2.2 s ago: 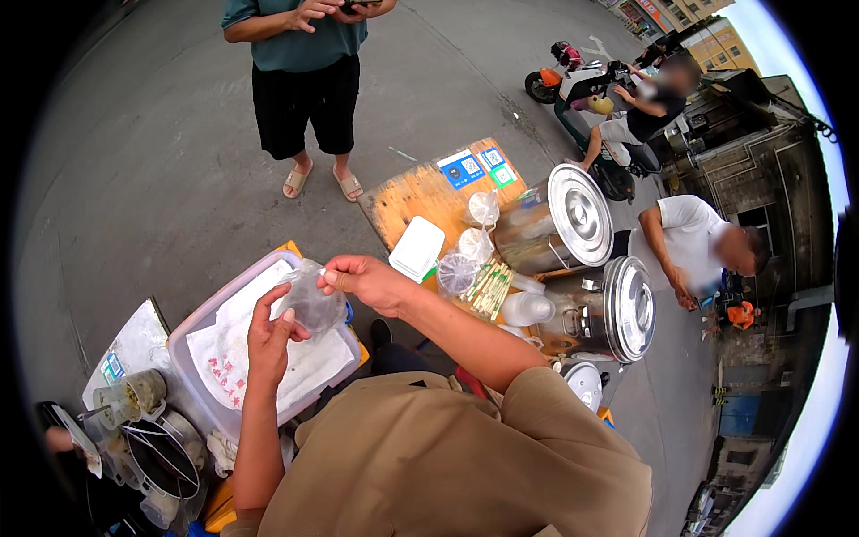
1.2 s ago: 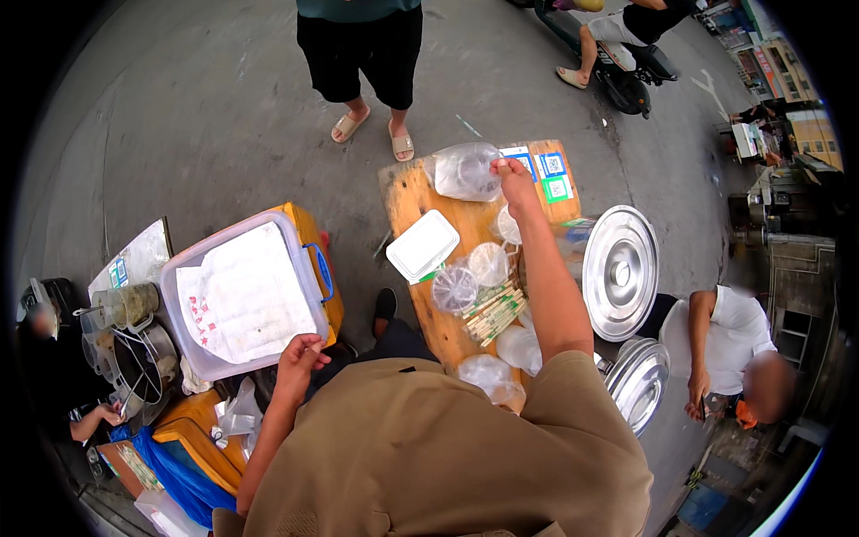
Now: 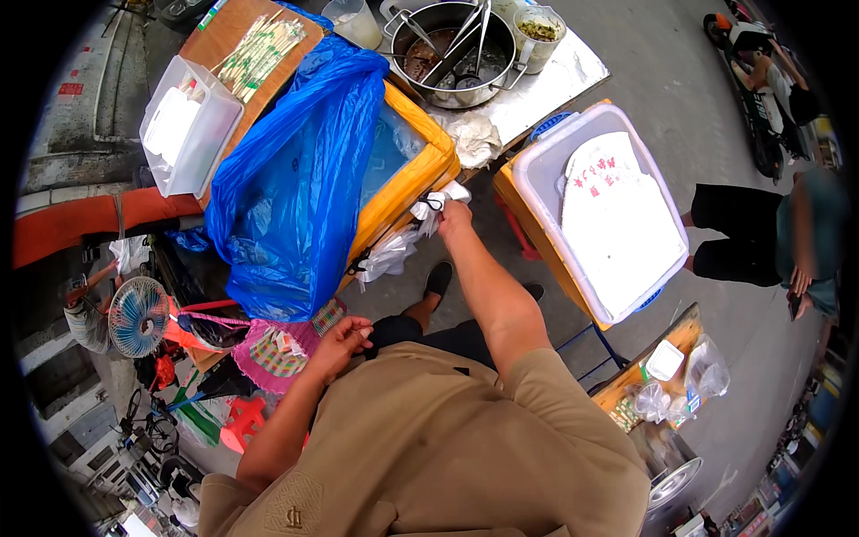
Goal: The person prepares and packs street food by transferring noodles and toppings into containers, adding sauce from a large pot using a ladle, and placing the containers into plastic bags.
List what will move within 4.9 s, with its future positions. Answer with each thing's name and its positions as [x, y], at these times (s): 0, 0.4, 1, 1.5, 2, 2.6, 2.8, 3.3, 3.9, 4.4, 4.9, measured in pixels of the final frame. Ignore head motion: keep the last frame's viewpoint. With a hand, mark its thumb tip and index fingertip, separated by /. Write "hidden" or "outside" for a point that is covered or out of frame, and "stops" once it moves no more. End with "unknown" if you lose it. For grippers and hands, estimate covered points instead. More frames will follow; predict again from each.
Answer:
clear plastic carrier bag: [443, 201] [501, 239] [592, 334] [629, 364] [649, 340] [629, 308] [640, 303] [620, 271] [622, 254] [622, 245] [633, 258]
white takeaway food box: [664, 360] [664, 360] [664, 360] [664, 360] [664, 360] [664, 360] [664, 360] [653, 356] [656, 356] [642, 260] [638, 257]
left hand: [368, 329]/[371, 324] [421, 290]/[424, 285] [583, 322]/[578, 323] [629, 354]/[629, 346] [666, 319]/[664, 316] [641, 276]/[652, 275] [631, 252]/[634, 255] [616, 227]/[615, 231] [611, 212]/[608, 218] [619, 208]/[618, 215] [624, 245]/[626, 236]
right hand: [444, 196]/[449, 193] [512, 246]/[519, 248] [595, 352]/[594, 356] [634, 372]/[629, 374] [622, 352]/[618, 358] [646, 331]/[648, 323] [663, 340]/[661, 328] [660, 363]/[664, 367] [666, 361]/[663, 356] [658, 274]/[649, 272] [651, 277]/[648, 280]

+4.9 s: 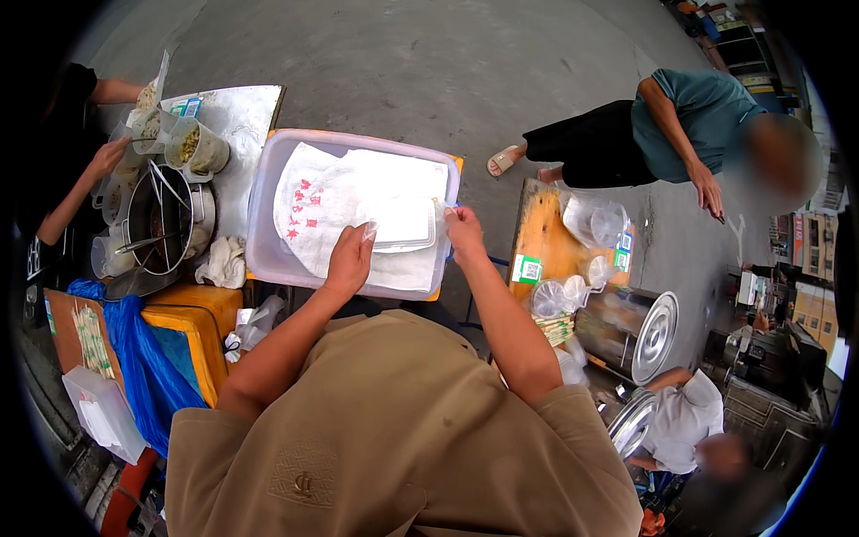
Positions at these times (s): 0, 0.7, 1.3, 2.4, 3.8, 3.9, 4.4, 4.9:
clear plastic carrier bag: [403, 224] [422, 235] [392, 223] [395, 223] [403, 222] [395, 221] [378, 236] [401, 229]
white takeaway food box: [403, 223] [432, 240] [410, 228] [408, 226] [401, 223] [395, 223] [375, 236] [401, 232]
wrapped pair of chopsticks: hidden hidden [548, 326] [408, 223] [392, 220] [389, 221] hidden hidden
bagged cup of pale drink: [599, 270] [599, 270] [599, 270] [599, 270] [572, 252] [525, 246] [378, 237] [401, 225]
left hand: [368, 237]/[369, 225] [342, 198]/[342, 197] [335, 203]/[333, 200] [352, 233]/[356, 200] [362, 225]/[367, 196] [360, 228]/[365, 197] [344, 241]/[352, 207] [377, 235]/[388, 216]
right hand: [445, 213]/[448, 215] [502, 243]/[501, 239] [542, 328]/[543, 332] [438, 244]/[437, 232] [664, 263]/[652, 270] [645, 251]/[629, 259] [406, 225]/[401, 230] [422, 213]/[413, 216]

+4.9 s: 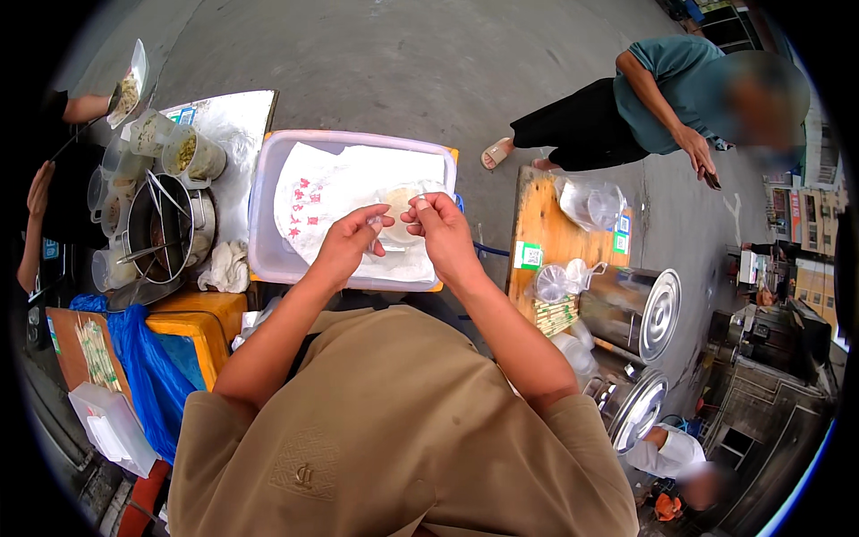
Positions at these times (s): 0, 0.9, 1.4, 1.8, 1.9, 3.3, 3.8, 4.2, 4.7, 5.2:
clear plastic carrier bag: [401, 219] [413, 214] [397, 220] [390, 228] [389, 230] [558, 222] [573, 239] stops
white takeaway food box: [401, 222] [410, 213] [396, 228] [389, 234] [389, 236] [554, 223] [568, 243] stops
bagged cup of pale drink: [401, 215] [420, 208] hidden hidden hidden [566, 219] [581, 230] stops
pressure cooker lid with black handle: [547, 451] [547, 451] [547, 451] [547, 451] [547, 451] [547, 451] [547, 451] [531, 458] [528, 459] [573, 496]
clear plastic cup: hidden hidden hidden hidden hidden hidden hidden hidden [568, 361] [591, 353]
left hand: [378, 227]/[387, 208] [404, 203]/[416, 194] [406, 204]/[417, 194] [411, 190]/[414, 189] [409, 191]/[413, 189] [457, 252]/[458, 248] [511, 297]/[513, 296] [558, 346]/[570, 343] [567, 358]/[588, 350] [583, 351]/[599, 342]
right hand: [421, 201]/[413, 205] [404, 225]/[416, 213] [423, 204]/[427, 198] [407, 200]/[404, 201] [411, 199]/[410, 199] [578, 222]/[571, 221] [543, 366]/[547, 363] [493, 448]/[483, 460] [492, 448]/[486, 450] [527, 496]/[524, 498]

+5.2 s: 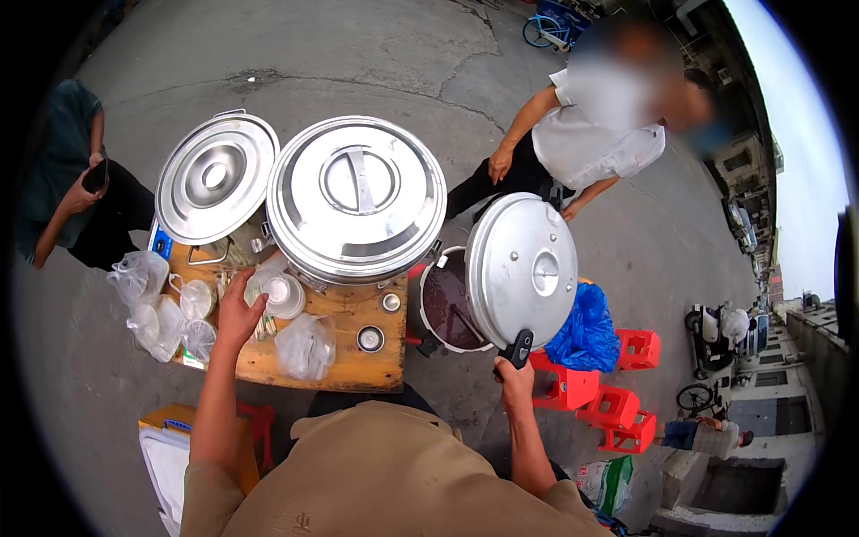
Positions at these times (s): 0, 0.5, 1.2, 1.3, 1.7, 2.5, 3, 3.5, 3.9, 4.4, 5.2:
pressure cooker lid with black handle: [526, 273] [370, 187] [341, 207] stops
clear plastic cup: [264, 285] [238, 344] [335, 413] [349, 413] [387, 427] [415, 383] [434, 319] [453, 293] [460, 296] [460, 301] [469, 299]
long-handled metal ladle: [464, 322] [464, 322] [464, 322] [464, 322] [450, 315] [446, 304] [476, 303] [502, 296] [502, 294] [505, 287] [465, 319]
left hand: [262, 300]/[252, 273] [230, 339]/[235, 321] [325, 417]/[328, 385] [332, 415]/[335, 387] [364, 428]/[359, 405] [379, 373]/[383, 362] [405, 307]/[407, 305] [431, 287]/[439, 290] [432, 283]/[449, 284] stops
right hand: [497, 358]/[501, 359] [401, 302]/[408, 298] [433, 288]/[425, 289] [460, 299]/[463, 297] [461, 330]/[461, 330] [466, 332]/[471, 335] [513, 355]/[519, 363] [538, 363]/[546, 369] [539, 363]/[548, 362] [530, 351]/[533, 357] [485, 332]/[489, 285]

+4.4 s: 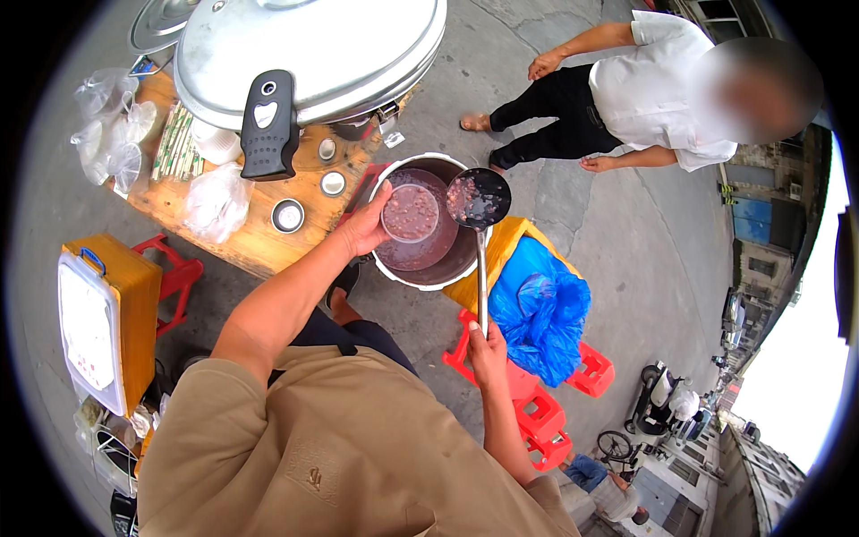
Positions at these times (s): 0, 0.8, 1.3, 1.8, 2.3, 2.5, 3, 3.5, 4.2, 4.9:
clear plastic cup: [409, 213] [416, 214] [416, 222] [497, 170] [532, 153] [552, 149] [699, 170] stops
long-handled metal ladle: [481, 231] [420, 246] stops
small clear plastic spoon: hidden hidden hidden [227, 204] [219, 206] [218, 211] [231, 231] [232, 232] [483, 209] hidden
left hand: [388, 181]/[415, 195] [385, 171]/[417, 187] [413, 184]/[429, 196] [224, 211]/[217, 213] [222, 207]/[218, 207] [220, 212]/[218, 211] [231, 217]/[235, 221] [222, 225]/[226, 230] [224, 213]/[221, 211] [212, 226]/[209, 220]
right hand: [472, 322]/[472, 331] [425, 270]/[457, 212] [435, 248]/[440, 173] [505, 196]/[531, 133] [520, 182]/[553, 127] [528, 174]/[565, 122] [313, 237]/[316, 233] [230, 236]/[235, 235] [489, 221]/[485, 221] [535, 183]/[526, 184]

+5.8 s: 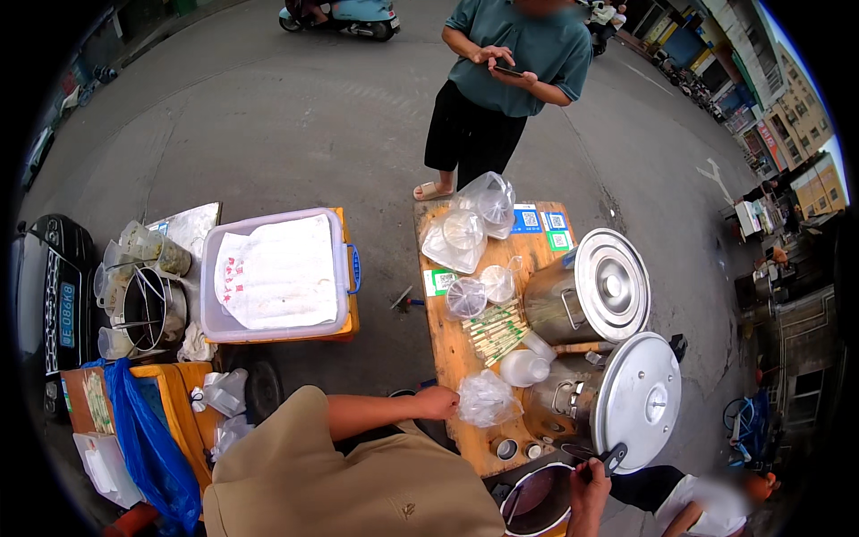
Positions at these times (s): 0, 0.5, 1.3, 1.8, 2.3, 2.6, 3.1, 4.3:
pressure cooker lid with black handle: [640, 401] [661, 464] [563, 510] [557, 507] [553, 500] [552, 505] [552, 505] hidden
left hand: [454, 409]/[453, 406] [455, 412]/[453, 408] [441, 416]/[438, 410] [426, 414]/[425, 407] [431, 421]/[429, 414] [421, 421]/[420, 414] [360, 451]/[357, 442] [270, 304]/[268, 288]
right hand: [595, 460]/[591, 464] [586, 514]/[583, 512] [501, 509]/[499, 509] [495, 502]/[494, 502] [491, 496]/[484, 499] [454, 504]/[450, 511] [444, 459]/[450, 453] [304, 316]/[298, 291]

